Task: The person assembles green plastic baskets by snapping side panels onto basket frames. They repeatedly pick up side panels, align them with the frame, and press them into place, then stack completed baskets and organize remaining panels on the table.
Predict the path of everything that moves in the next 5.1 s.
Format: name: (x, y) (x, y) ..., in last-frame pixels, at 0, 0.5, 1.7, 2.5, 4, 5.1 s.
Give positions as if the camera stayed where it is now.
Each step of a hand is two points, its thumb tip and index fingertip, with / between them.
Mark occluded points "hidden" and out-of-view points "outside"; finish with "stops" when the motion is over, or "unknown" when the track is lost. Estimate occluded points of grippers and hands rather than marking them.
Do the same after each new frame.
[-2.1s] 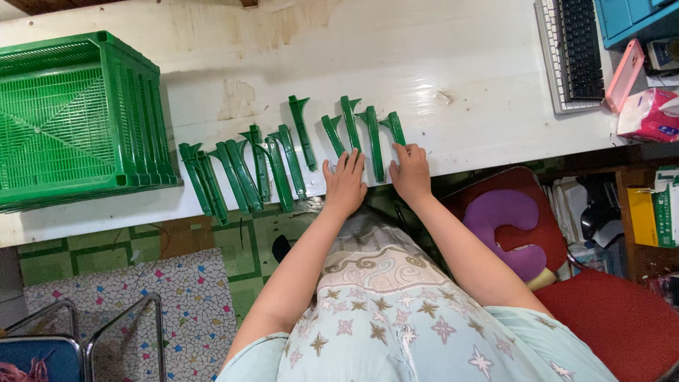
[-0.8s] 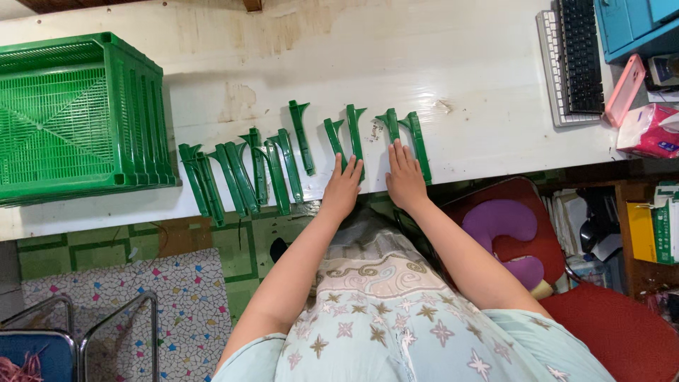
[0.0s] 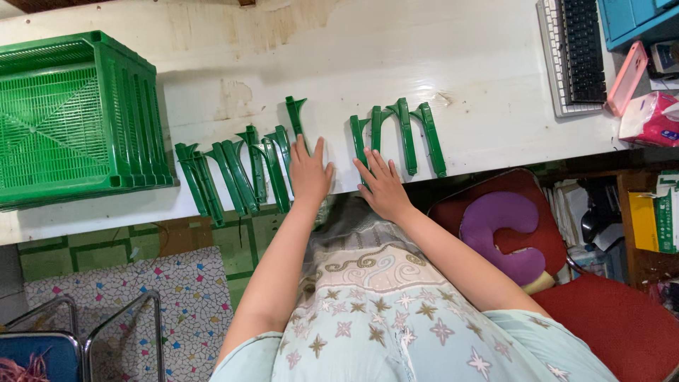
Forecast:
green plastic basket leg: (376, 136) (375, 137) (385, 134) (392, 143) stops
green plastic basket leg: (360, 144) (359, 145) (369, 144) (377, 138) (375, 149) (375, 149)
green plastic basket leg: (298, 129) (320, 144) (325, 145) (361, 140) (363, 150) (363, 150)
green plastic basket leg: (285, 156) (285, 156) (285, 156) (283, 149) (336, 146) (347, 146)
green plastic basket leg: (276, 175) (276, 175) (276, 175) (271, 159) (323, 156) (335, 152)
green plastic basket leg: (257, 164) (257, 164) (257, 164) (257, 164) (284, 153) (300, 154)
green plastic basket leg: (242, 176) (242, 176) (242, 176) (242, 176) (273, 159) (272, 166)
green plastic basket leg: (230, 178) (230, 178) (230, 178) (230, 178) (260, 164) (262, 168)
left hand: (330, 166)/(319, 139) (341, 178)/(334, 162) (341, 172)/(322, 161) (316, 173)/(290, 150) (299, 190)/(292, 164) (321, 192)/(313, 166)
right hand: (360, 187)/(356, 159) (358, 186)/(354, 160) (371, 184)/(368, 157) (353, 181)/(351, 152) (321, 199)/(317, 169) (336, 196)/(328, 164)

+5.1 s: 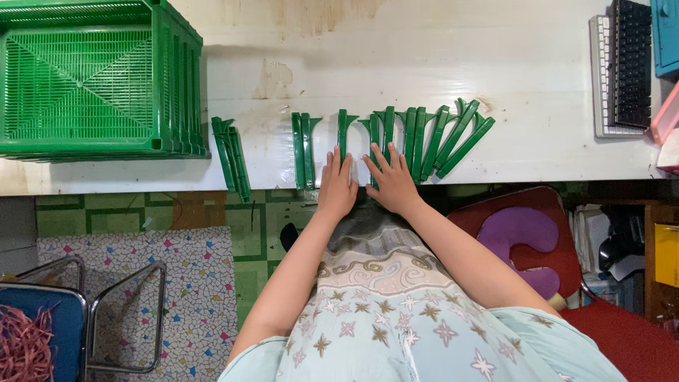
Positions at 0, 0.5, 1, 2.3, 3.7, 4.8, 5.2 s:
green plastic basket leg: (308, 151) (308, 151) (305, 147) (342, 146) stops
green plastic basket leg: (298, 151) (288, 147) (290, 147) (331, 145) stops
green plastic basket leg: (240, 164) (240, 164) (240, 164) (240, 164) (239, 160) (294, 159) (297, 154)
green plastic basket leg: (225, 154) (225, 154) (225, 154) (225, 154) (224, 153) (279, 149) (273, 151)
left hand: (353, 182)/(348, 155) (299, 174)/(287, 155) (294, 172)/(283, 153) (349, 189)/(344, 158) (252, 178)/(231, 153) (290, 177)/(281, 157) (285, 181)/(274, 159)
right hand: (367, 188)/(365, 155) (331, 194)/(323, 161) (311, 193)/(293, 167) (365, 182)/(379, 150) (304, 195)/(297, 163) (299, 182)/(289, 166) (298, 182)/(299, 162)

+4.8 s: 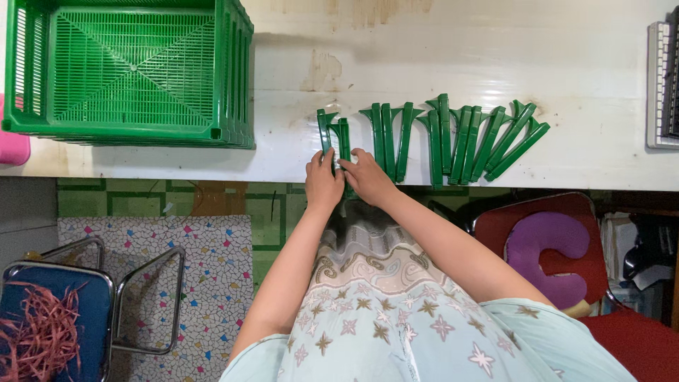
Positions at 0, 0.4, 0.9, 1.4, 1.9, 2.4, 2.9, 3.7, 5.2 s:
green plastic basket: (120, 64) (120, 64) (120, 64) (120, 64) (120, 64) (120, 64) (120, 64) (120, 64) outside
stack of green baskets: (140, 74) (140, 74) (140, 74) (140, 74) (140, 74) (140, 74) (140, 74) (140, 74) (49, 12)
green plastic basket leg: (345, 152) (348, 148) (350, 146) (357, 151) (352, 149) (350, 151) (328, 156) (326, 146) (326, 146)
green plastic basket leg: (326, 141) (320, 143) (322, 143) (323, 142) (327, 144) (328, 144) (307, 139) stops
left hand: (338, 170)/(331, 149) (332, 173)/(324, 150) (334, 174)/(327, 150) (334, 173)/(327, 149) (335, 177)/(331, 151) (337, 174)/(330, 149) (284, 169)/(254, 138) (79, 147)/(51, 152) (11, 72)/(31, 71)
right hand: (349, 176)/(339, 159) (346, 176)/(349, 156) (355, 169)/(359, 149) (354, 167)/(356, 141) (348, 179)/(353, 144) (343, 181)/(350, 146) (313, 176)/(316, 136) (166, 139)/(182, 86) (105, 67)/(102, 28)

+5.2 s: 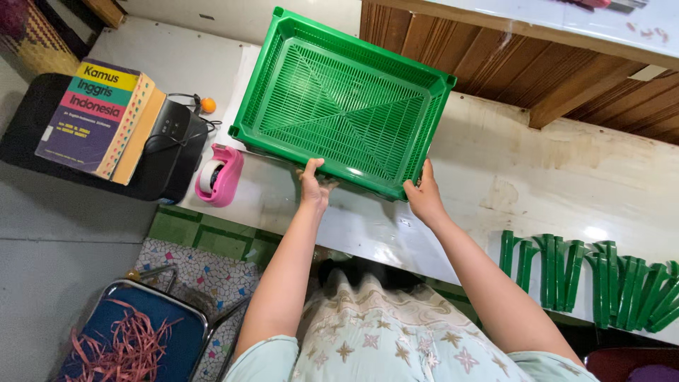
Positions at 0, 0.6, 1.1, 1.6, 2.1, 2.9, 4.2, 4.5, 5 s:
green plastic basket: (342, 108) (320, 93) (322, 94) (327, 86) (364, 103) (461, 213) (449, 242) (447, 243) (460, 248)
stack of green baskets: (339, 119) (318, 104) (320, 104) (327, 114) stops
green plastic basket leg: (506, 258) (506, 258) (506, 258) (506, 258) (506, 258) hidden hidden (531, 280) (521, 279)
left hand: (320, 161)/(313, 157) (297, 136)/(299, 135) (302, 132)/(304, 134) (302, 128)/(258, 124) (267, 136)/(272, 134) (382, 236)/(379, 248) (371, 264)/(373, 278) (380, 272)/(373, 292) (410, 274)/(400, 283)
right hand: (408, 181)/(417, 154) (379, 147)/(391, 123) (386, 145)/(399, 124) (390, 143)/(392, 122) (434, 186)/(441, 159) (522, 307)/(530, 281) (517, 310)/(529, 286) (531, 292)/(536, 279) (517, 291)/(523, 281)

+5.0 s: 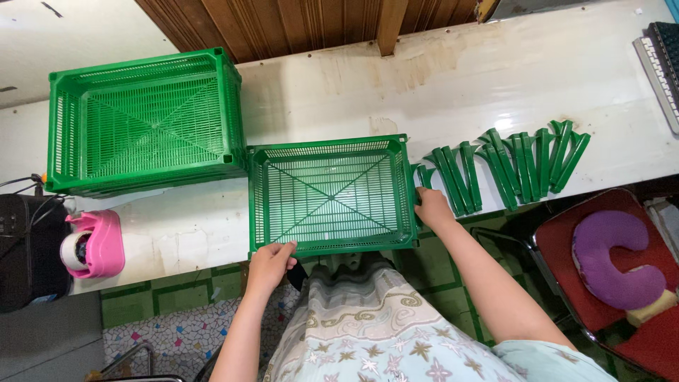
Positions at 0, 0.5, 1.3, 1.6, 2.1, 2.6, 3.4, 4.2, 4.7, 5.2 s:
green plastic basket: (331, 196) (343, 206) (343, 206) (343, 206) (343, 206) (343, 206) (343, 206) (334, 179) (299, 178) (300, 182)
green plastic basket leg: (415, 194) (435, 177) (386, 180) (377, 184) (374, 180) (358, 180) (326, 224) (304, 241) (283, 249) (308, 259)
left hand: (293, 243)/(294, 254) (315, 239)/(318, 241) (375, 236)/(363, 206) (371, 236)/(355, 215) (344, 224)/(347, 207) (323, 216)/(340, 215) (254, 225)/(257, 223) (259, 220)/(266, 214) (214, 212)/(240, 196) (215, 229)/(240, 173)
right hand: (416, 206)/(418, 195) (431, 195)/(445, 168) (392, 202)/(381, 173) (390, 191)/(372, 171) (377, 192)/(371, 178) (370, 204)/(372, 187) (332, 238)/(325, 207) (319, 255)/(298, 225) (312, 263)/(272, 229) (343, 277)/(297, 228)

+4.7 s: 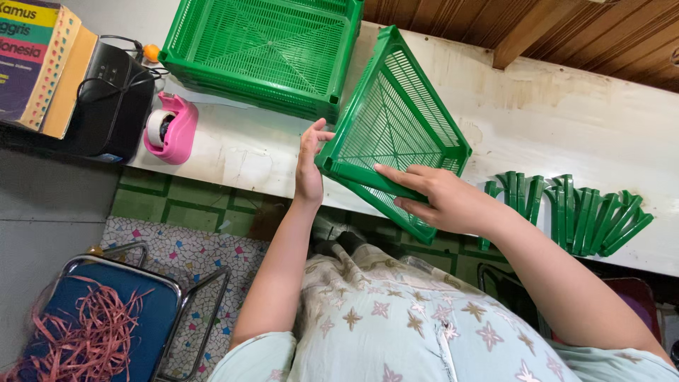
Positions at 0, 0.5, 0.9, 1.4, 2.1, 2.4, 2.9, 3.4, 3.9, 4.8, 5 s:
green plastic basket: (395, 138) (417, 132) (436, 134) (455, 134) (443, 132) (434, 124) (413, 123) (399, 154) (400, 163) (387, 164) (382, 164)
green plastic basket leg: (488, 209) (488, 209) (488, 209) (488, 209) (488, 209) (488, 209) (488, 209) (488, 209) (481, 213) (470, 219) (465, 224)
green plastic basket leg: (382, 181) (412, 193) (435, 203) (454, 216) (438, 210) (432, 201) (404, 183) (344, 186) (320, 187) (291, 185) (284, 186)
left hand: (308, 137)/(331, 135) (346, 135)/(369, 104) (352, 158)/(415, 100) (386, 189)/(458, 112) (393, 215)/(451, 118) (427, 222)/(454, 156) (382, 194)/(382, 174) (330, 197)/(334, 179) (323, 200)/(323, 186) (303, 197)/(302, 181) (305, 203)/(288, 181)
right hand: (397, 206)/(374, 163) (433, 222)/(408, 166) (452, 238)/(440, 181) (469, 249)/(484, 232) (449, 238)/(463, 223) (445, 227)/(457, 208) (419, 189)/(439, 156) (456, 166)/(459, 142) (451, 184)/(454, 170) (464, 221)/(471, 208) (469, 223)/(477, 211)

